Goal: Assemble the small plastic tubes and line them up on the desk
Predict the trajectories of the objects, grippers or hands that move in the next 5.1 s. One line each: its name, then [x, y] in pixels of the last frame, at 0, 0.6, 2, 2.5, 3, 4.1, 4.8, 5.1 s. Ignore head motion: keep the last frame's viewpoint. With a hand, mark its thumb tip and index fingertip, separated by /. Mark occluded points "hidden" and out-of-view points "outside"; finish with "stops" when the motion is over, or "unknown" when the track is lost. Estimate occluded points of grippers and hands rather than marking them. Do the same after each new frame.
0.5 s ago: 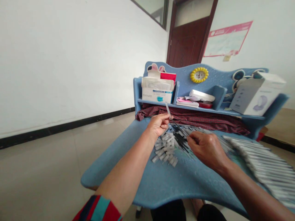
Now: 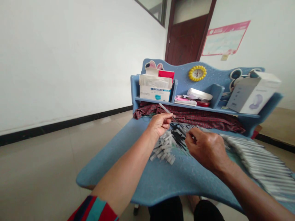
translucent grey pen tube: [166, 110] [173, 113] [172, 116] [174, 117] [175, 118] [172, 115] stops
left hand: [173, 115]/[171, 115] [178, 118]/[177, 117] [178, 117]/[178, 118] [182, 119]/[178, 121] [183, 120]/[179, 121] [184, 123]/[181, 122] stops
right hand: [190, 134]/[193, 141] [179, 115]/[184, 121] [186, 124]/[184, 123] [186, 124]/[185, 121] [186, 124]/[184, 121] [188, 122]/[183, 130] stops

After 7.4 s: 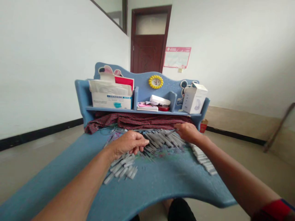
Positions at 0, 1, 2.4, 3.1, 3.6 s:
translucent grey pen tube: hidden [151, 156] [146, 163] [152, 156] [164, 146]
left hand: [149, 141]/[144, 149] [134, 170]/[135, 170] [131, 181]/[134, 182] [142, 166]/[140, 167] [153, 156]/[152, 159]
right hand: [177, 131]/[175, 131] [151, 154]/[150, 155] [148, 159]/[148, 159] [158, 151]/[155, 151] [165, 142]/[161, 145]

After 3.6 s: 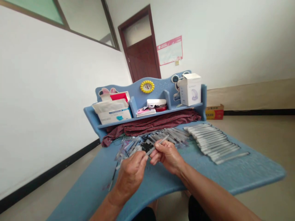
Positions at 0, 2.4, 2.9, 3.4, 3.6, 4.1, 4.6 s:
thin black pen refill: [112, 178] [113, 183] [114, 180] [114, 180] [114, 180] [116, 172] [110, 179]
left hand: [147, 157]/[148, 160] [115, 176]/[114, 181] [111, 177]/[109, 183] [123, 154]/[121, 154] [124, 154]/[122, 154] [123, 154]/[122, 157] [122, 155]/[119, 159]
right hand: [155, 143]/[155, 146] [174, 166]/[174, 170] [161, 165]/[162, 167] unknown

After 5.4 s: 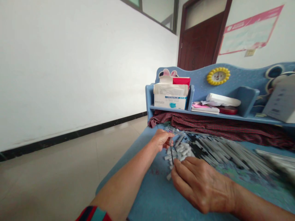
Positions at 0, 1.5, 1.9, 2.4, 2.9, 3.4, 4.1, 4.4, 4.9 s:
translucent grey pen tube: hidden hidden hidden hidden [208, 144] [208, 128] [203, 127] stops
left hand: [174, 135]/[173, 138] [174, 126]/[177, 127] [176, 127]/[180, 129] [180, 130]/[184, 133] [187, 128]/[189, 132] [207, 126]/[208, 129] [207, 128]/[205, 130] [210, 128]/[206, 130] [211, 130]/[206, 132]
right hand: [179, 185]/[176, 181] [219, 153]/[220, 157] [210, 149]/[210, 152] [209, 152]/[207, 152] [211, 148]/[210, 146] [220, 137]/[219, 134] [216, 140]/[217, 135] [216, 141]/[217, 136] [217, 140]/[216, 137]

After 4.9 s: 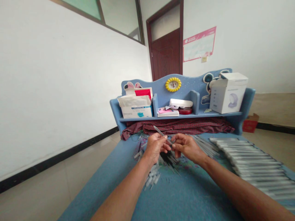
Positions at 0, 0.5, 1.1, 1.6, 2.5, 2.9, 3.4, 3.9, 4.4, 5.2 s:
right hand: [171, 145]/[172, 142] [172, 144]/[174, 144] [170, 146]/[174, 148] [172, 142]/[172, 150] [173, 141]/[173, 149] [172, 141]/[173, 149] [173, 141]/[173, 148] stops

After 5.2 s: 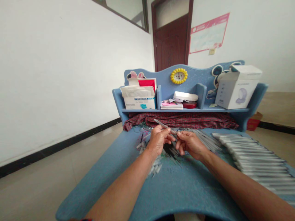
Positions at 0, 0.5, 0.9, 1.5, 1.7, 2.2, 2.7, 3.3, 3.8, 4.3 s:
translucent grey pen tube: [165, 127] [166, 126] [172, 126] [173, 129] [175, 128] [178, 131] [179, 135] [174, 129] stops
left hand: [172, 129]/[170, 129] [173, 129]/[169, 127] [162, 122]/[160, 124] [163, 127]/[161, 128] [164, 128]/[162, 128] [168, 134]/[167, 135] [156, 144]/[160, 145] [160, 130]/[163, 127] [161, 130]/[160, 128] [167, 134]/[166, 132]
right hand: [177, 133]/[177, 140] [179, 131]/[179, 140] [182, 128]/[183, 136] [185, 127]/[186, 134] [187, 125]/[186, 132] [187, 126]/[188, 127] [188, 125]/[190, 129] [186, 130]/[187, 129] stops

